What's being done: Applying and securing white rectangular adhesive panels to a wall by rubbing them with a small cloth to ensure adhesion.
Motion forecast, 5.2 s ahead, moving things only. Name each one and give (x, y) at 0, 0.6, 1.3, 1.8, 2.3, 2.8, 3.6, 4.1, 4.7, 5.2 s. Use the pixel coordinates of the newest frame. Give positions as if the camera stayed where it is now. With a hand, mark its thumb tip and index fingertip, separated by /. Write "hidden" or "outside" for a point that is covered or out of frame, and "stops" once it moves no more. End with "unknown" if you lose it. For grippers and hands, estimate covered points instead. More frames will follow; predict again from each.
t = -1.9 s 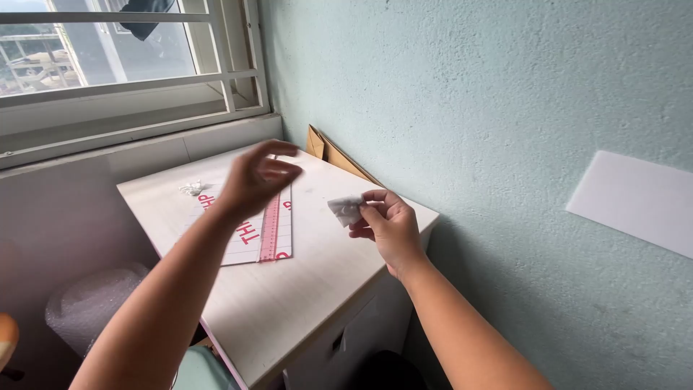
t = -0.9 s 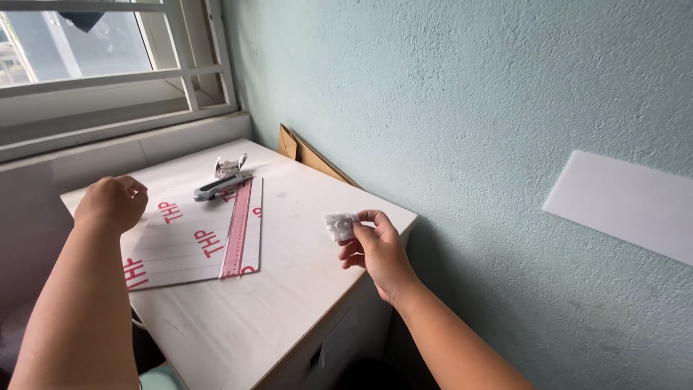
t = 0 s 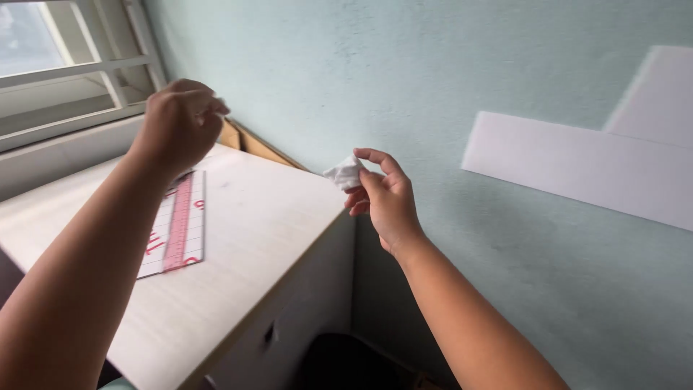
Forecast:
larger white cloth wipe: (344, 174) (667, 179) outside (686, 201) outside (620, 157) (653, 163) (581, 136) (687, 155) outside
small crumpled white wipe: (221, 106) (555, 52) (551, 54) (461, 58) (460, 59) (468, 58) stops
left hand: (213, 113)/(223, 110) (509, 64)/(523, 74) (536, 108)/(518, 74) (466, 86)/(440, 66) (479, 109)/(433, 74) (483, 106)/(438, 71) stops
right hand: (365, 170)/(359, 156) (679, 178)/outside (690, 200)/outside (684, 203)/outside outside (629, 163)/(625, 168) (661, 167)/(662, 173) (587, 137)/(587, 143) (691, 156)/outside outside

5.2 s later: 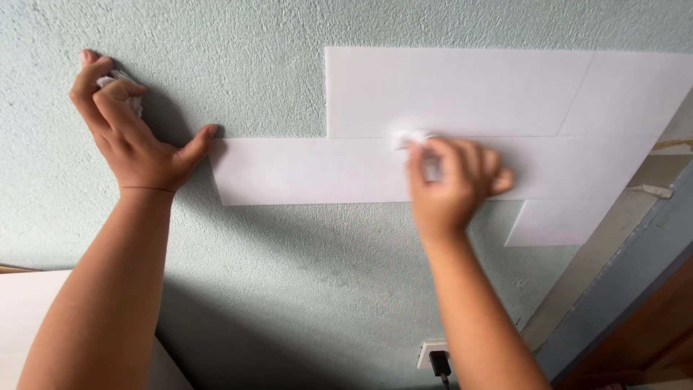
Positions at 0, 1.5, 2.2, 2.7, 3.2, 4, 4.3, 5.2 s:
larger white cloth wipe: (414, 142) (447, 137) (457, 134) (465, 179) (413, 192) (379, 158) (404, 144) (357, 142)
left hand: (214, 127)/(140, 93) (216, 127)/(141, 96) (216, 127)/(140, 95) (213, 123)/(141, 94) (199, 118)/(143, 94) (198, 122)/(144, 96) (190, 118)/(141, 93) (184, 120)/(142, 95)
right hand: (416, 141)/(424, 147) (444, 136)/(457, 142) (455, 134)/(463, 143) (467, 182)/(474, 186) (411, 197)/(422, 200) (390, 165)/(380, 171) (412, 156)/(405, 158) (360, 152)/(362, 156)

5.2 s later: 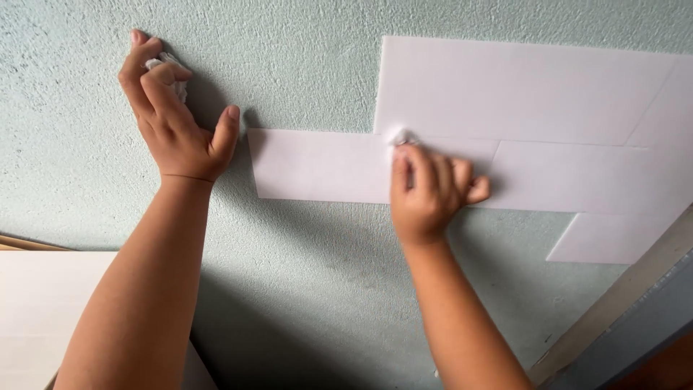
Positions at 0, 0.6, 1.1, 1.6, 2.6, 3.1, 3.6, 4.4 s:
larger white cloth wipe: (401, 139) (337, 142) (258, 191) (250, 188) (286, 148) (282, 189) (325, 186) (330, 191)
left hand: (230, 107)/(188, 79) (216, 104)/(187, 79) (192, 89)/(189, 79) (192, 93)/(189, 80) stops
right hand: (403, 150)/(404, 154) (351, 149)/(347, 156) (254, 196)/(262, 202) (244, 188)/(261, 201) (290, 151)/(297, 159) (275, 188)/(287, 198) (320, 187)/(328, 197) (327, 192)/(335, 201)

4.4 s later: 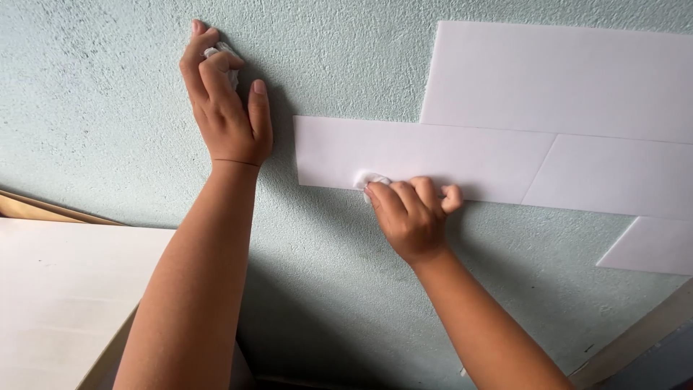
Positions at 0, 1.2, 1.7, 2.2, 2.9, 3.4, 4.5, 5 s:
larger white cloth wipe: (371, 181) (470, 168) (300, 170) (453, 170) (351, 129) (415, 148) (288, 130) (475, 161)
right hand: (368, 183)/(375, 192) (467, 172)/(468, 185) (301, 172)/(296, 175) (453, 167)/(451, 178) (345, 133)/(344, 134) (410, 151)/(411, 153) (287, 130)/(290, 142) (475, 167)/(477, 174)

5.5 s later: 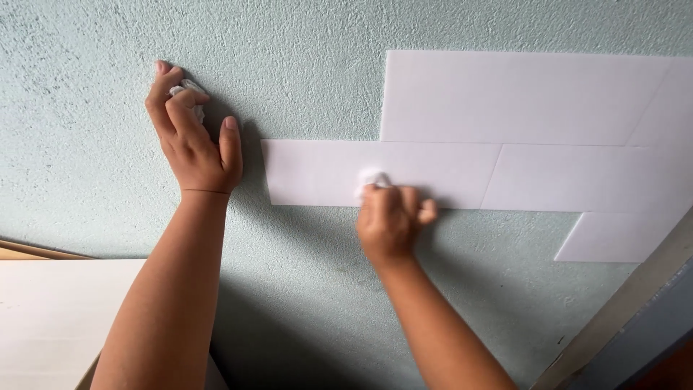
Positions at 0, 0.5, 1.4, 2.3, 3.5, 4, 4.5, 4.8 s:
larger white cloth wipe: (374, 182) (286, 197) (644, 33) (607, 61) (600, 66) (601, 65) (598, 67) (595, 69)
small crumpled white wipe: (188, 95) (190, 96) (213, 199) (282, 185) (300, 191) (275, 147) (292, 203) (283, 140)
left hand: (224, 118)/(207, 102) (225, 118)/(206, 103) (217, 209)/(180, 198) (279, 196)/(269, 189) (295, 194)/(295, 185) (264, 150)/(273, 144) (281, 215)/(290, 199) (272, 149)/(280, 135)
right hand: (370, 192)/(370, 198) (279, 199)/(297, 217) (669, 42)/(658, 44) (628, 67)/(627, 66) (615, 64)/(622, 67) (616, 62)/(620, 68) (611, 64)/(619, 68) (607, 63)/(615, 67)

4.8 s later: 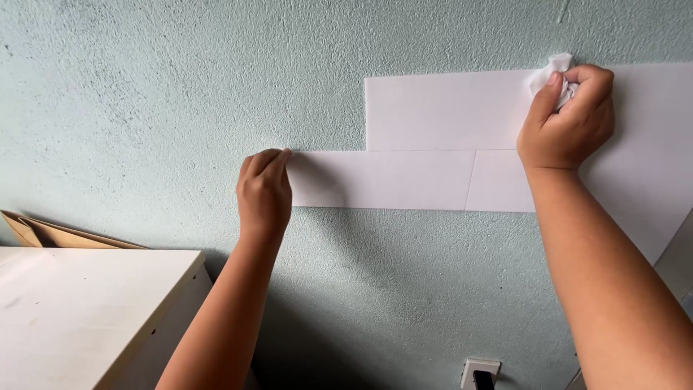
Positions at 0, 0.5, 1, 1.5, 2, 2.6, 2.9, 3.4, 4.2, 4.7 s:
small crumpled white wipe: (289, 152) (295, 199) (297, 161) (307, 205) (294, 153) (304, 152) (313, 151) (328, 151) (351, 150) (369, 149)
left hand: (280, 159)/(287, 148) (293, 210)/(303, 198) (289, 167)/(297, 160) (297, 214)/(309, 206) (286, 160)/(289, 153) (298, 160)/(299, 151) (308, 160)/(309, 151) (320, 160)/(323, 150) (344, 157)/(348, 149) (361, 157)/(362, 151)

